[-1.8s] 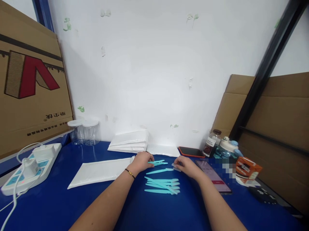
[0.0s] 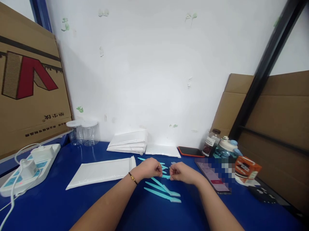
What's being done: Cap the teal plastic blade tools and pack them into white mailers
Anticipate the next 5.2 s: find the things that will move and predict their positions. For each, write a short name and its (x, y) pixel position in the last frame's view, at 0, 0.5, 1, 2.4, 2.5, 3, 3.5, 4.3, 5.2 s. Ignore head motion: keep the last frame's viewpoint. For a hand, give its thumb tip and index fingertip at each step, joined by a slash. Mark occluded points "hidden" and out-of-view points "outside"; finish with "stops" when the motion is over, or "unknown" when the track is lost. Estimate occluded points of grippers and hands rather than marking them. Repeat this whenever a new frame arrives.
teal plastic blade tool: (162, 195) (162, 195) (162, 195) (165, 180) (163, 176) (152, 159) (148, 166) (156, 181) (157, 199)
teal plastic blade tool: (162, 176) (155, 183) hidden hidden hidden hidden hidden hidden hidden
clear plastic blade cap: hidden hidden hidden hidden hidden hidden (172, 170) (168, 184) (171, 201)
left hand: (160, 176)/(161, 176) (158, 176)/(156, 170) (150, 168)/(150, 168) (166, 185)/(164, 183) (162, 179)/(161, 178) (153, 160)/(152, 167) (155, 164)/(150, 172) (158, 181)/(157, 185) (154, 160)/(154, 163)
right hand: (171, 179)/(171, 178) (170, 176)/(171, 174) (177, 171)/(177, 171) (175, 187)/(174, 187) (172, 179)/(173, 183) (181, 176)/(178, 173) (177, 174)/(175, 175) (169, 188)/(168, 187) (172, 168)/(171, 168)

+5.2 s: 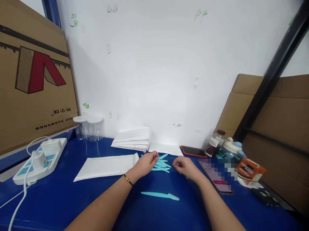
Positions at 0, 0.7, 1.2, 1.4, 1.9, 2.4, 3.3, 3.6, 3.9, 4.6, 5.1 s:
teal plastic blade tool: (157, 158) (159, 162) (159, 162) (160, 163) (161, 177) (159, 180) stops
teal plastic blade tool: hidden hidden hidden hidden hidden hidden (160, 163) (161, 167) (164, 179) stops
teal plastic blade tool: hidden hidden hidden hidden hidden hidden hidden hidden hidden (160, 169) (160, 175)
clear plastic blade cap: (176, 164) (173, 160) (173, 160) (171, 162) (171, 179) (170, 184) (170, 184) (170, 184) hidden hidden hidden
clear plastic blade cap: hidden hidden hidden hidden hidden (183, 172) (174, 160) (171, 167) (174, 184) (174, 184) hidden
left hand: (158, 157)/(158, 161) (161, 162)/(160, 165) (161, 163)/(160, 165) (161, 163)/(160, 166) (162, 176)/(162, 178) (154, 166)/(153, 169) (157, 163)/(156, 168) (159, 167)/(158, 171) (156, 169)/(159, 167) (155, 168)/(154, 169) (158, 171)/(158, 169)
right hand: (175, 166)/(174, 166) (174, 159)/(174, 158) (175, 159)/(175, 158) (173, 160)/(173, 159) (180, 160)/(181, 162) (183, 176)/(185, 175) (177, 159)/(181, 159) (172, 166)/(175, 165) (186, 168)/(182, 167) (175, 174)/(174, 174) (175, 171)/(174, 172)

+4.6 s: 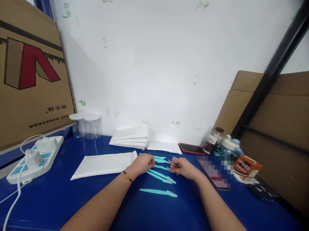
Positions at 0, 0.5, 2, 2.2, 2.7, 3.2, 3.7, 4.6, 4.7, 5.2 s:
teal plastic blade tool: hidden hidden hidden (156, 159) (158, 165) (159, 166) (159, 168) (161, 168) (161, 168) hidden
clear plastic blade cap: hidden hidden hidden (173, 161) (172, 167) (172, 168) (169, 169) hidden hidden hidden
left hand: (153, 166)/(153, 167) (157, 169)/(156, 167) (152, 160)/(153, 157) (151, 160)/(151, 160) (151, 163)/(152, 165) (152, 165)/(152, 165) (155, 167)/(155, 167) (153, 162)/(153, 164) (153, 162)/(153, 164) (155, 165)/(154, 165)
right hand: (173, 172)/(173, 171) (173, 168)/(172, 169) (178, 160)/(177, 160) (176, 163)/(174, 164) (172, 169)/(172, 166) (172, 170)/(173, 167) (169, 170)/(170, 167) (174, 166)/(172, 165) stops

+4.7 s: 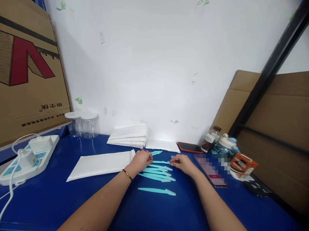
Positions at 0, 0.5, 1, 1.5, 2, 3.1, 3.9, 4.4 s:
teal plastic blade tool: (154, 153) (154, 153) (153, 156) (157, 160) (158, 162) (158, 162) hidden hidden
teal plastic blade tool: hidden hidden (152, 152) (152, 152) (151, 152) (158, 153) (161, 162) hidden
clear plastic blade cap: hidden hidden hidden hidden (174, 157) (172, 150) (168, 162) hidden
left hand: (152, 161)/(151, 163) (154, 164)/(153, 164) (148, 157)/(148, 159) (149, 158)/(150, 162) (147, 156)/(148, 154) (154, 149)/(152, 159) (159, 190)/(161, 159) (159, 178)/(160, 170)
right hand: (172, 164)/(170, 163) (172, 165)/(169, 163) (176, 161)/(174, 162) (171, 163)/(170, 163) (177, 157)/(175, 155) (177, 149)/(174, 149) (171, 163)/(168, 164) (176, 152)/(174, 153)

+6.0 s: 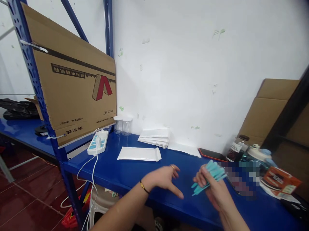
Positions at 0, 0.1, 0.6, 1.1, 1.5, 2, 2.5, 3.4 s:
white padded mailer: (139, 153) (139, 153) (141, 153) (144, 154) (168, 157) (170, 157) (169, 154) (164, 182)
bunch of teal blade tools: (210, 178) (216, 177) (205, 160) (201, 158) (197, 143) (185, 142) hidden hidden
left hand: (182, 200)/(182, 173) (163, 176)/(161, 148) (149, 167)/(151, 148) (151, 162)/(153, 150) (177, 162)/(179, 148) (179, 158)/(176, 142) (176, 158)/(174, 140) (163, 212)/(163, 207)
right hand: (203, 169)/(202, 179) (205, 169)/(206, 170) (204, 149)/(200, 153) (199, 149)/(195, 154) (194, 135)/(191, 141) (179, 130)/(177, 131) (186, 139)/(178, 132) (178, 211)/(176, 213)

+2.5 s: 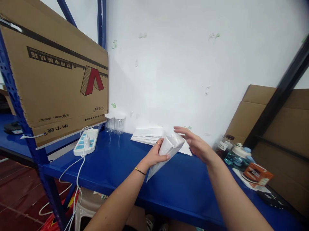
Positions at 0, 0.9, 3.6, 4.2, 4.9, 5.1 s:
white padded mailer: (164, 155) (159, 182) hidden hidden hidden hidden
white padded mailer: (148, 132) (148, 132) (148, 131) (148, 150) (177, 132) (175, 131)
left hand: (171, 158)/(169, 140) (157, 213)/(158, 208) (137, 155)/(148, 169) (142, 148)/(148, 141) (183, 129)/(179, 125) (179, 125)/(176, 121)
right hand: (182, 140)/(174, 132) (172, 211)/(170, 213) (162, 138)/(158, 131) (162, 146)/(159, 147) (177, 151)/(175, 153) (177, 150)/(177, 154)

